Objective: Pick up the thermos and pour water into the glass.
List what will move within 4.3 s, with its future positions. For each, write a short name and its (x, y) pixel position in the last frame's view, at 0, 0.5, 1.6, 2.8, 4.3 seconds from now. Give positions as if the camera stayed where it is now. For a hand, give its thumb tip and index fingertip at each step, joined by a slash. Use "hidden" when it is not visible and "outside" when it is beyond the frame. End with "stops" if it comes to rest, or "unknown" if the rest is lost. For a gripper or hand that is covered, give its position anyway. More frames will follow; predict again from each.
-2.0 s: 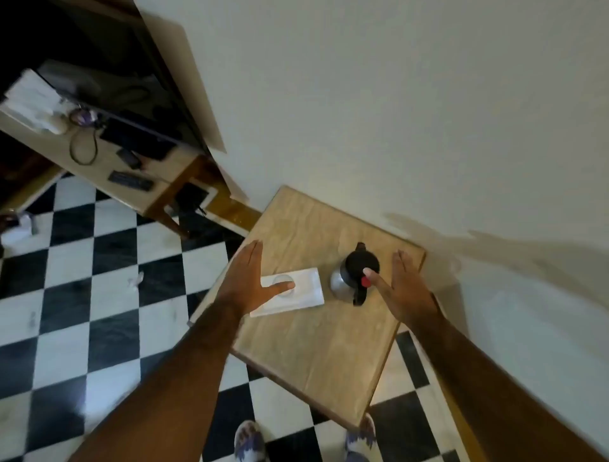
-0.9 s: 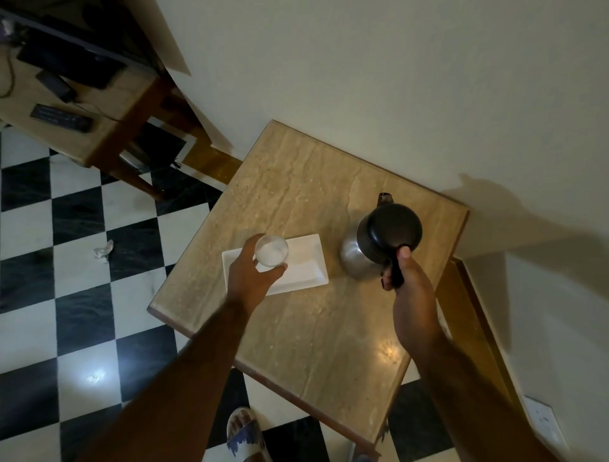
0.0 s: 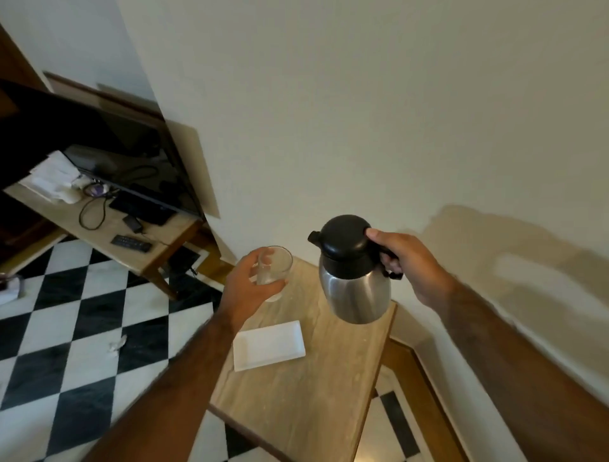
small clear drinking glass: (273, 271) (284, 247) (279, 256) (276, 259) (270, 266)
steel thermos with black lid: (353, 271) (360, 227) (350, 215) stops
left hand: (287, 278)/(275, 253) (301, 251)/(285, 224) (296, 262)/(276, 230) (295, 267)/(275, 235) (290, 274)/(270, 244)
right hand: (369, 230)/(390, 260) (332, 165)/(384, 181) (273, 178)/(325, 176) (266, 181)/(317, 172) (264, 185)/(317, 175)

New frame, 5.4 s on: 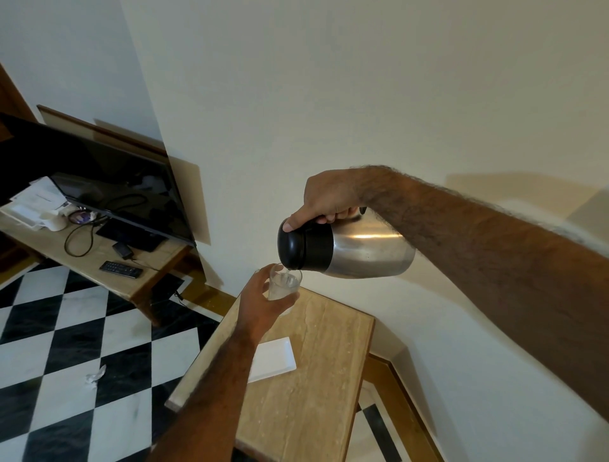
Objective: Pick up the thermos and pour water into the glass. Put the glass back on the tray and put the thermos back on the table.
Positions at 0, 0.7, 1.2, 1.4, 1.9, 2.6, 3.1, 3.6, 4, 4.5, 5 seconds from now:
small clear drinking glass: (284, 285) (286, 286) (284, 285) (284, 285) (284, 286) (280, 288) (280, 302) (270, 332) (263, 347) stops
steel thermos with black lid: (346, 245) (347, 248) (345, 245) (344, 245) (345, 247) (345, 277) (343, 286) (330, 315) (323, 321) (319, 330) (319, 331)
left hand: (299, 290)/(281, 266) (301, 292)/(283, 268) (300, 290)/(282, 267) (299, 291)/(281, 268) (299, 292)/(281, 269) (298, 291)/(280, 274) (295, 307)/(276, 290) (283, 335)/(268, 324) (275, 355)/(263, 340) (272, 360)/(260, 345) (275, 361)/(259, 346)
right hand: (284, 226)/(322, 220) (285, 229)/(321, 223) (282, 228)/(318, 221) (280, 227)/(317, 220) (281, 229)/(319, 222) (331, 216)/(358, 248) (357, 278)/(349, 290) (341, 318)/(334, 325) (332, 328)/(325, 332) (328, 338)/(321, 341) (327, 345)/(324, 346)

